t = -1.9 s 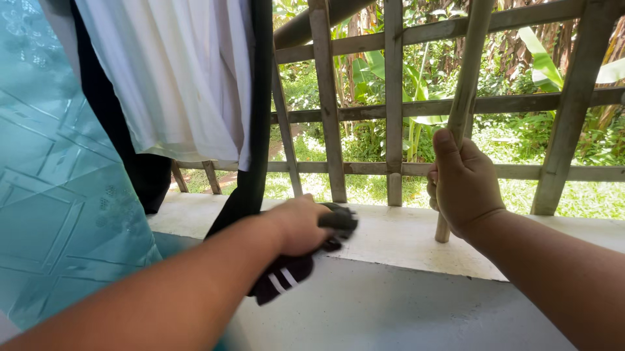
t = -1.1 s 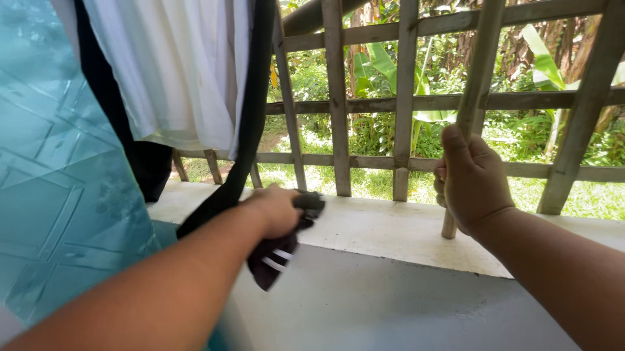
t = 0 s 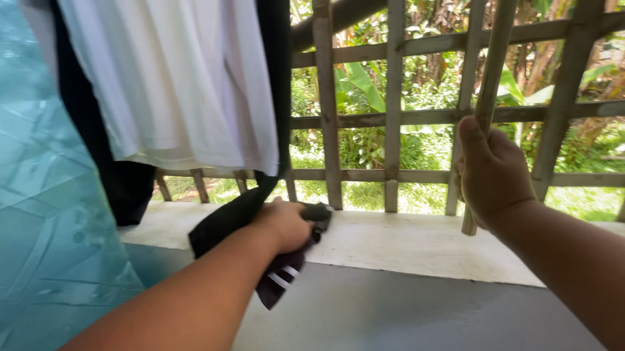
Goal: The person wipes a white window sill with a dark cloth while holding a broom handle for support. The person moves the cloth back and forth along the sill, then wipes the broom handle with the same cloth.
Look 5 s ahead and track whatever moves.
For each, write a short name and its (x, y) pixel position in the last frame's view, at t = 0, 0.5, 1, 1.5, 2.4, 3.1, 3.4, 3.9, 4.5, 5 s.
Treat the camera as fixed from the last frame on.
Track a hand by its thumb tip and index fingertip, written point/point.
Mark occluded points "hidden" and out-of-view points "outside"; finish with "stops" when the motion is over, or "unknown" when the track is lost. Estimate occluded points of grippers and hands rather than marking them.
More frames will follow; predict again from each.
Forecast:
dark cloth with white stripes: (295, 255) (331, 256) (367, 266) (367, 261) (430, 268) (489, 264) (536, 299) (523, 277) (326, 263) (382, 283)
wooden broom handle: (484, 113) (519, 123) (503, 122) (555, 108) (615, 113) (613, 113) (616, 114) (612, 116) (602, 117) (528, 117)
left hand: (313, 223)/(309, 212) (344, 223)/(342, 213) (400, 233)/(393, 222) (394, 225)/(383, 216) (463, 237)/(456, 224) (515, 230)/(490, 218) (579, 266)/(542, 251) (550, 241)/(526, 229) (338, 225)/(328, 225) (404, 245)/(389, 238)
right hand: (467, 121)/(460, 147) (502, 125)/(495, 155) (488, 129)/(486, 161) (538, 119)/(525, 153) (593, 121)/(578, 155) (590, 126)/(585, 160) (598, 124)/(588, 162) (592, 128)/(586, 164) (578, 125)/(574, 155) (507, 124)/(500, 159)

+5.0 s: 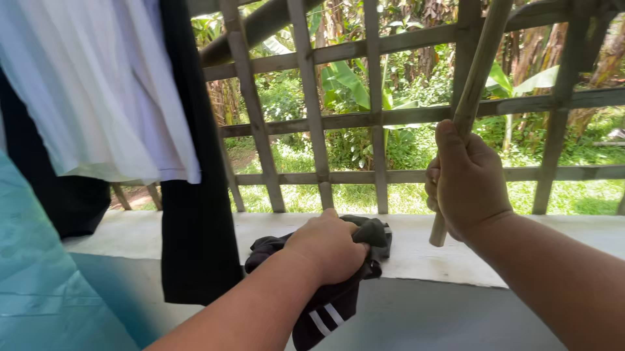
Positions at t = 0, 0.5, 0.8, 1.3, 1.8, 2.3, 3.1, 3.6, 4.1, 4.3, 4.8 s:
dark cloth with white stripes: (340, 285) (230, 276) (286, 281) (305, 253) (302, 260) (340, 281) (276, 268) (337, 277) (293, 262) (328, 263) (311, 270)
wooden broom handle: (464, 119) (424, 139) (427, 135) (428, 135) (424, 135) (418, 135) stops
left hand: (359, 247)/(349, 240) (241, 242)/(237, 233) (298, 242)/(296, 233) (311, 222)/(305, 218) (317, 226)/(309, 221) (382, 245)/(367, 226) (296, 234)/(297, 228) (391, 249)/(366, 235) (329, 239)/(330, 231) (362, 231)/(362, 213) (350, 236)/(343, 227)
right hand: (445, 126)/(442, 160) (408, 143)/(409, 171) (410, 140)/(414, 171) (409, 142)/(415, 172) (404, 145)/(409, 177) stops

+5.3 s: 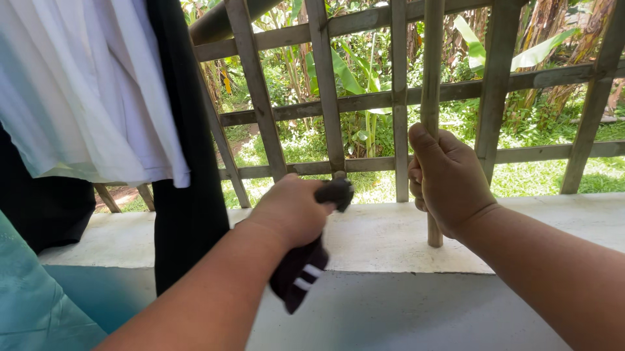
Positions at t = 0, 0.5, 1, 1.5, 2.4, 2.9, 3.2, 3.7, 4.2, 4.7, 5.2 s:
dark cloth with white stripes: (305, 252) (302, 272) (247, 249) (327, 271) (271, 261) (238, 257) (222, 259) (227, 269) (295, 239) (342, 257) (340, 263)
wooden broom handle: (430, 119) (432, 118) (431, 120) (437, 122) (438, 119) (451, 117) (460, 120) (457, 120) (452, 115) (454, 112) (461, 114)
left hand: (331, 209)/(329, 199) (341, 232)/(333, 223) (267, 208)/(260, 193) (364, 232)/(350, 222) (297, 222)/(290, 219) (259, 222)/(254, 218) (253, 227)/(253, 217) (250, 232)/(246, 221) (327, 199)/(322, 183) (378, 222)/(361, 211) (379, 228)/(364, 212)
right hand: (414, 127)/(419, 159) (417, 126)/(422, 160) (417, 126)/(421, 160) (422, 129)/(425, 163) (409, 140)/(421, 159) (422, 137)/(432, 157) (432, 135)/(441, 155) (431, 134)/(440, 153) (428, 136)/(437, 153) (429, 127)/(442, 150) (439, 120)/(445, 142)

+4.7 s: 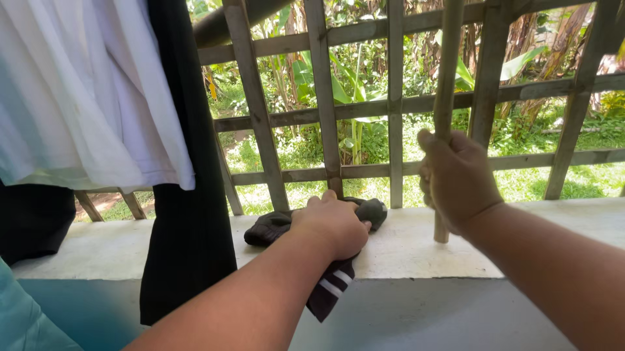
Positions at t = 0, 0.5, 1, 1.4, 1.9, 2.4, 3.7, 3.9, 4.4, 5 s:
dark cloth with white stripes: (334, 261) (332, 267) (251, 276) (362, 269) (300, 274) (308, 246) (327, 274) (287, 269) (222, 253) (331, 267)
wooden broom handle: (442, 119) (449, 121) (439, 126) (440, 125) (438, 124) (431, 125) (439, 127) stops
left hand: (369, 225)/(352, 215) (370, 232)/(355, 215) (289, 244)/(279, 230) (404, 224)/(396, 204) (335, 235)/(323, 224) (339, 202)/(330, 192) (365, 235)/(356, 217) (321, 232)/(314, 220) (250, 215)/(238, 211) (375, 232)/(363, 218)
right hand: (419, 132)/(431, 155) (428, 126)/(434, 148) (418, 131)/(425, 152) (419, 126)/(421, 147) (417, 132)/(423, 153) (411, 134)/(417, 152) (418, 132)/(425, 149) stops

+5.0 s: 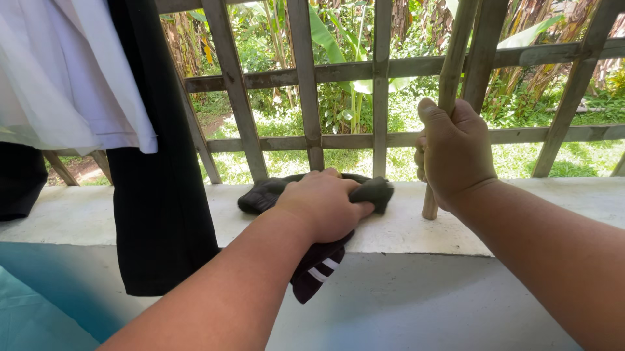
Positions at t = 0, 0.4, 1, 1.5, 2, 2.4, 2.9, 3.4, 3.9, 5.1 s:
dark cloth with white stripes: (324, 244) (257, 247) (300, 227) (319, 248) (246, 149) (280, 237) (327, 243) (343, 250) (321, 213) (340, 234)
left hand: (372, 209)/(360, 194) (293, 205)/(281, 194) (338, 172)/(323, 165) (336, 220)/(329, 207) (239, 144)/(255, 124) (335, 220)/(326, 170) (368, 246)/(372, 190) (376, 233)/(380, 197) (324, 175)/(331, 158) (355, 202)/(368, 182)
right hand: (422, 102)/(429, 121) (421, 102)/(427, 123) (421, 103)/(426, 122) (418, 104)/(426, 125) (419, 107)/(426, 124) (421, 108)/(430, 124) (425, 109)/(431, 122) (424, 107)/(432, 121) (417, 114)/(426, 123) (421, 115)/(433, 123)

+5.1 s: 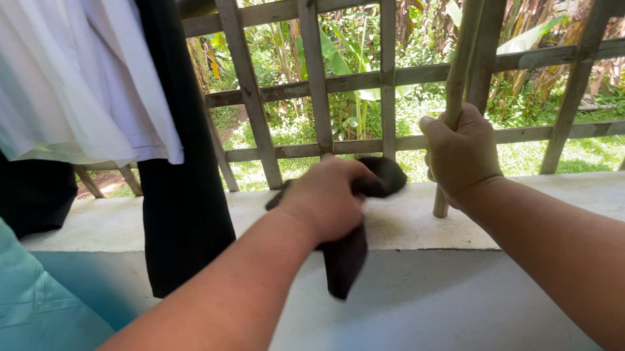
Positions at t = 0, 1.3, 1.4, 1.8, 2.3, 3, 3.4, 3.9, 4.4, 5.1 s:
dark cloth with white stripes: (350, 232) (355, 236) (355, 235) (395, 228) (423, 237) (362, 257) (273, 207) (363, 230) (352, 221) (292, 195)
wooden broom handle: (454, 98) (482, 80) (487, 86) (500, 89) (499, 88) stops
left hand: (363, 201)/(375, 183) (365, 215)/(379, 196) (361, 212)/(377, 193) (400, 189)/(418, 163) (453, 217)/(444, 190) (386, 237)/(393, 209) (293, 174)/(305, 160) (385, 210)/(387, 188) (383, 205)/(377, 181) (318, 174)/(332, 155)
right hand: (422, 118)/(433, 126) (456, 101)/(461, 113) (463, 108)/(468, 120) (474, 104)/(478, 118) (473, 107)/(477, 118) (470, 108)/(475, 123) (463, 108)/(466, 125) (468, 107)/(472, 121) stops

